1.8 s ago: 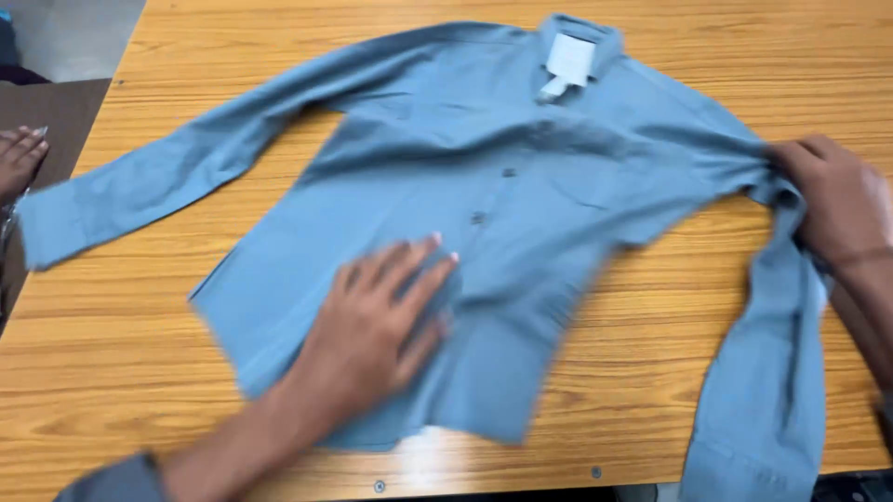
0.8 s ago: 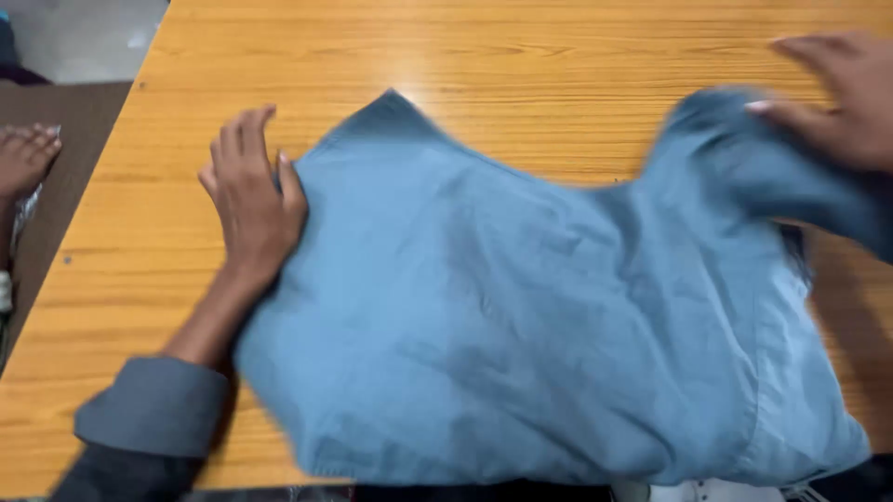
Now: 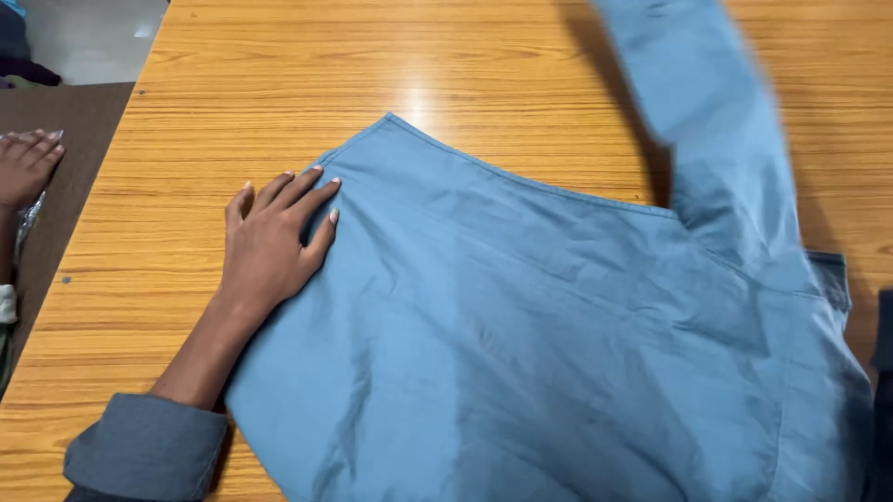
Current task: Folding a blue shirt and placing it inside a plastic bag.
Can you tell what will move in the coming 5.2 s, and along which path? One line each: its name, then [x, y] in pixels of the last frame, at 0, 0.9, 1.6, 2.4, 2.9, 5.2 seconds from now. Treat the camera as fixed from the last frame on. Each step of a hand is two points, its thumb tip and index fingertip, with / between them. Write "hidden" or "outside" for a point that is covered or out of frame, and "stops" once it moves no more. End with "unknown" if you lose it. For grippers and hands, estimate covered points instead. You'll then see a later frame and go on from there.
blue long-sleeved shirt: [544, 349] [509, 306] [509, 225] [517, 194] [509, 194] [517, 273]
left hand: [333, 219]/[332, 183] [321, 223]/[282, 173] [322, 221]/[314, 177] [446, 319]/[454, 295] [419, 277]/[421, 257] [397, 435]/[409, 322]

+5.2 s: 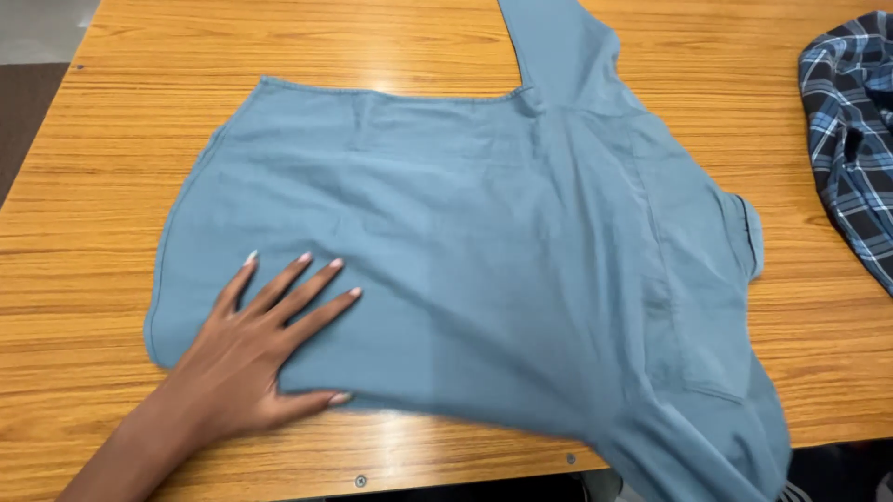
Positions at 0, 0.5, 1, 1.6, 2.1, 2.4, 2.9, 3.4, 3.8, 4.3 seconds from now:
blue long-sleeved shirt: [467, 251] [453, 287] [460, 296] [470, 200] [471, 203] [473, 203] [473, 204] [474, 205] [478, 204] [498, 171]
left hand: [349, 402]/[361, 292] [307, 450]/[314, 326] [297, 459]/[317, 337] [282, 159]/[272, 137] [283, 186]/[275, 137] [286, 185]/[276, 137] [285, 188]/[275, 141] [288, 187]/[276, 144] [292, 191]/[266, 150] [305, 217]/[299, 160]

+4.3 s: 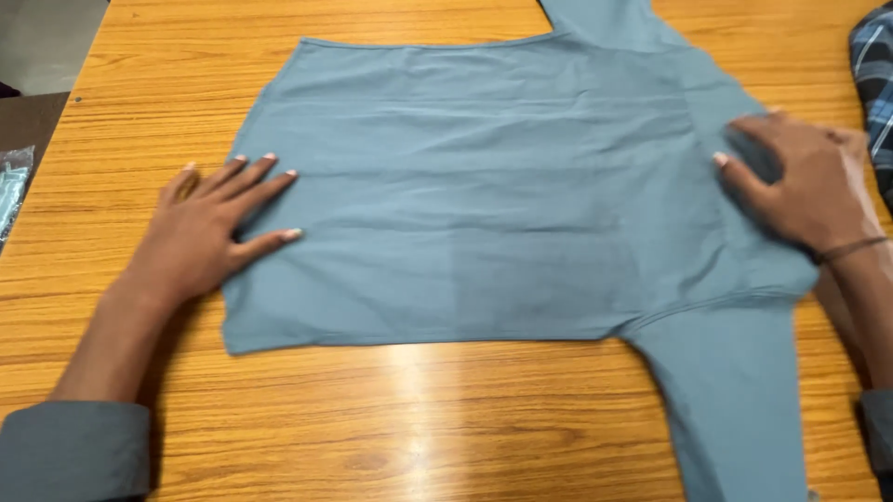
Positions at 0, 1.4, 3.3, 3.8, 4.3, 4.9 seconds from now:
blue long-sleeved shirt: [509, 188] [476, 174] [460, 194] [461, 237] [475, 177] [448, 163]
left hand: [298, 240]/[294, 176] [242, 345]/[238, 273] [161, 396]/[170, 367] [101, 395]/[96, 388] [196, 164]/[185, 141] [625, 329]/[597, 268]
right hand: [718, 171]/[739, 129] [697, 383]/[691, 308] unknown

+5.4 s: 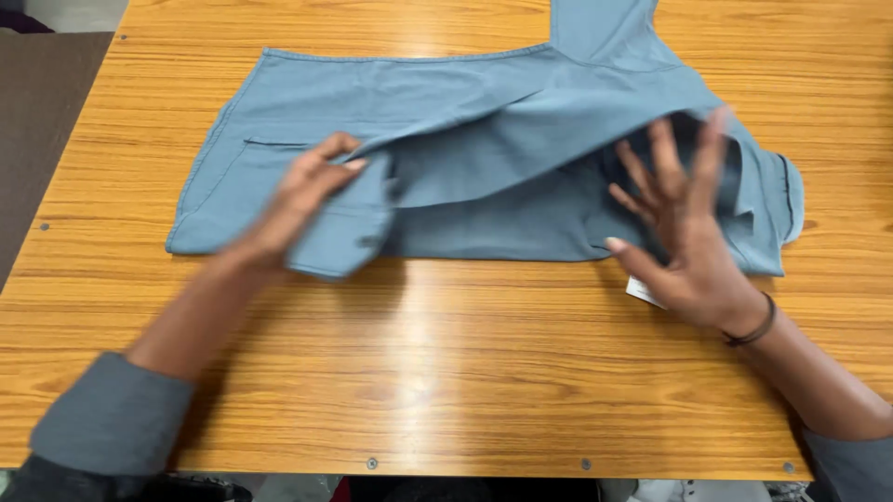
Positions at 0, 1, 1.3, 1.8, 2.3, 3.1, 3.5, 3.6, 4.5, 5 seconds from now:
blue long-sleeved shirt: [488, 160] [494, 161] [500, 160] [499, 162] [499, 168] [495, 154] [512, 284] [512, 298] [496, 280] [511, 272]
left hand: [359, 164]/[368, 162] [218, 179]/[210, 118] [196, 157]/[184, 124] [194, 158]/[209, 150] [213, 159]/[218, 149] [312, 203]/[305, 142] [295, 348]/[292, 268] [301, 340]/[300, 254] [273, 155]/[267, 144] [246, 128]/[239, 133]
right hand: [622, 238]/[744, 115] [661, 238]/[613, 201] [646, 262]/[603, 216] [674, 253]/[630, 187] [722, 260]/[635, 213] [640, 232]/[627, 172] [676, 390]/[665, 301] [707, 375]/[685, 298] [678, 153]/[692, 108] [719, 117]/[734, 68]

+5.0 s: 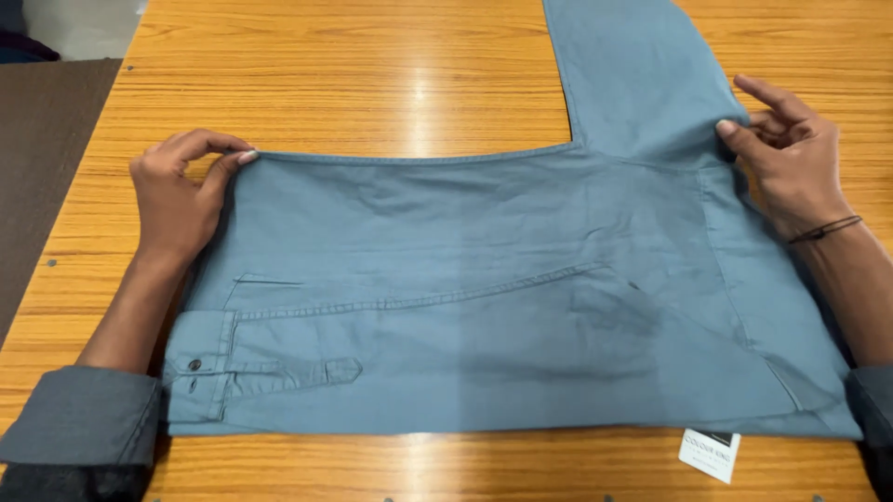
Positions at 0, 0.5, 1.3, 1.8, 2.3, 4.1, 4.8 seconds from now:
blue long-sleeved shirt: [516, 293] [507, 348] [517, 351] [514, 363] [543, 367] [572, 226] [542, 208]
left hand: [247, 155]/[241, 160] [179, 339]/[181, 338] [469, 427]/[502, 361] [477, 230]/[551, 194] [418, 170]/[429, 146] [468, 347]/[470, 326] [532, 403]/[546, 323]
right hand: [725, 131]/[739, 81] [822, 328]/[817, 317] [637, 248]/[621, 185] [638, 291]/[629, 233] [611, 390]/[584, 438] unknown

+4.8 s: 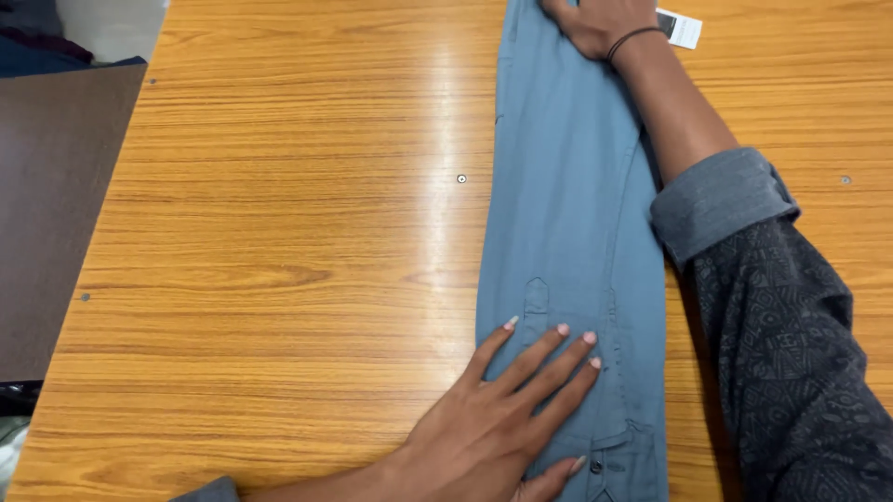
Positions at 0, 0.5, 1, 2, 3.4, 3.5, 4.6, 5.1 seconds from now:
left hand: [573, 459]/[586, 367] [572, 457]/[584, 359] [592, 443]/[590, 362] [506, 437]/[524, 406] [535, 430]/[565, 423] [535, 429]/[543, 415] [519, 356]/[511, 265] [527, 360]/[501, 252]
right hand: outside/[568, 8] [577, 79]/[581, 57] [617, 378]/[582, 316] outside/[591, 411] [690, 436]/[613, 422] [696, 459]/[611, 425] [668, 334]/[659, 258] [640, 389]/[679, 233]

